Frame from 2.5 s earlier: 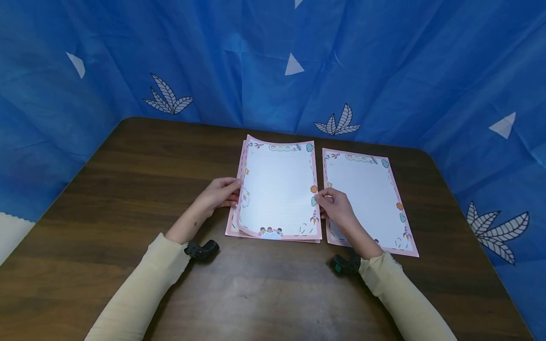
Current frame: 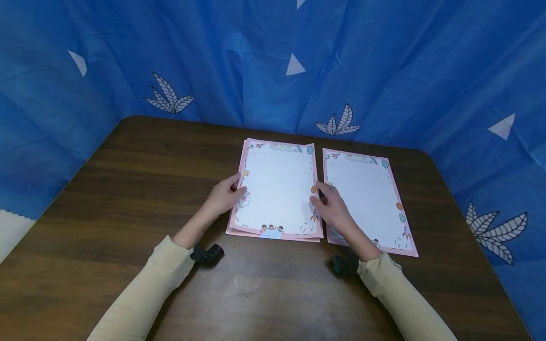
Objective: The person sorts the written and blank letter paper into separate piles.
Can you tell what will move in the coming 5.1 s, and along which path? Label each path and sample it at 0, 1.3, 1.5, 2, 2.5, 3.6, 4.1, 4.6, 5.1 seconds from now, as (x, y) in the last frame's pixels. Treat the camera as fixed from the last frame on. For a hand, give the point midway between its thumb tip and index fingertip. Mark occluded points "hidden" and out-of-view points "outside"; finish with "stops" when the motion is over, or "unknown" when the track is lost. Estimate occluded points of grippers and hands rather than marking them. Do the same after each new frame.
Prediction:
pink-bordered letter paper sheet: (278, 187) (278, 173) (280, 173) (291, 165) (320, 166) (371, 186) (369, 193) (366, 195) (365, 197)
left hand: (241, 181) (236, 183) (237, 183) (245, 182) (271, 182) (325, 196) (329, 199) (328, 202) (327, 203)
right hand: (315, 189) (319, 197) (320, 196) (331, 193) (358, 196) (413, 211) stops

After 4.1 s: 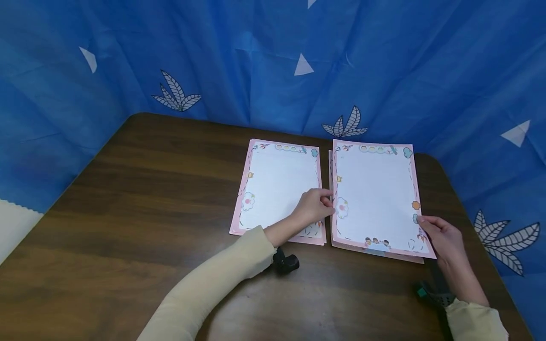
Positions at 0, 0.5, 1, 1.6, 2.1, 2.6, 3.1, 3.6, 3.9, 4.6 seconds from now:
left hand: (335, 202) (333, 205) (333, 206) (332, 214) (328, 203) (280, 183) (239, 183) (238, 187) stops
right hand: (419, 219) (419, 219) (419, 220) (419, 221) (425, 217) (382, 204) (330, 196) (320, 197) stops

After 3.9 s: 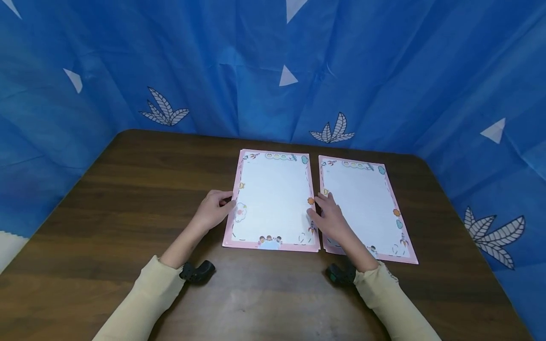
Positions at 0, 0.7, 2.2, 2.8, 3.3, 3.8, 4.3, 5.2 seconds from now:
right hand: (312, 204) (310, 205) (313, 202) (315, 200) (311, 199) (311, 196) stops

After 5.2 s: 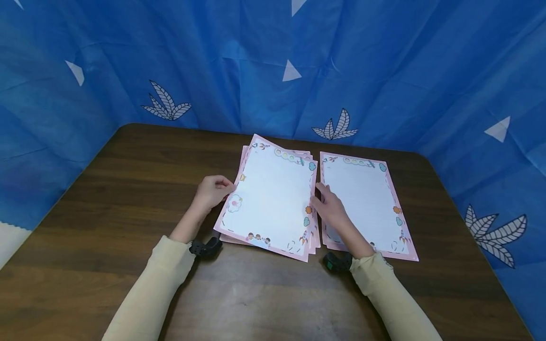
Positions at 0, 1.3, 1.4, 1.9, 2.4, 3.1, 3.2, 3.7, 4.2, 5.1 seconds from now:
pink-bordered letter paper sheet: (272, 199) (286, 191) (293, 191) (314, 195) (334, 197) (360, 203) (361, 205) stops
left hand: (232, 187) (243, 185) (248, 185) (269, 193) (291, 198) (322, 197) (324, 198) (327, 195) (323, 196) (323, 196)
right hand: (314, 190) (326, 194) (332, 194) (355, 199) (376, 203) (397, 206) (399, 206) (404, 206) (403, 207) (419, 205)

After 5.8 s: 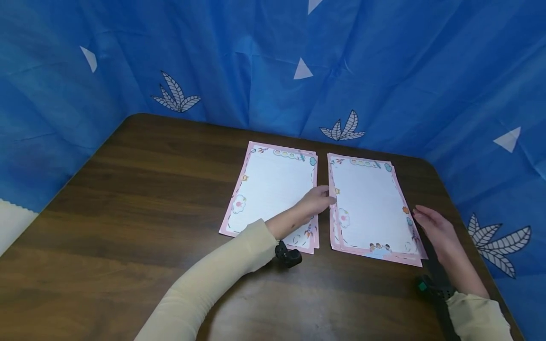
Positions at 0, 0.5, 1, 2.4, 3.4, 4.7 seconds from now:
left hand: (334, 196) (337, 194) (340, 197) (344, 192) (321, 182) (232, 182)
right hand: (419, 211) (418, 210) (411, 234) (420, 217) (422, 209) (321, 192)

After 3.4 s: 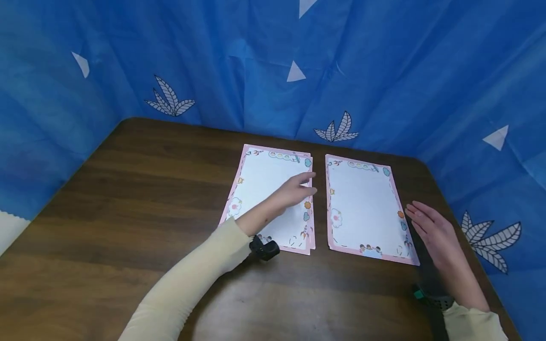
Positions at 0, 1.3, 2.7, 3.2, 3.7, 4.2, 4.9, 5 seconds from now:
left hand: (315, 182) (227, 185) (233, 196) (231, 191) (233, 190) (236, 189) stops
right hand: (416, 208) (316, 192) (315, 193) (316, 195) (313, 207) stops

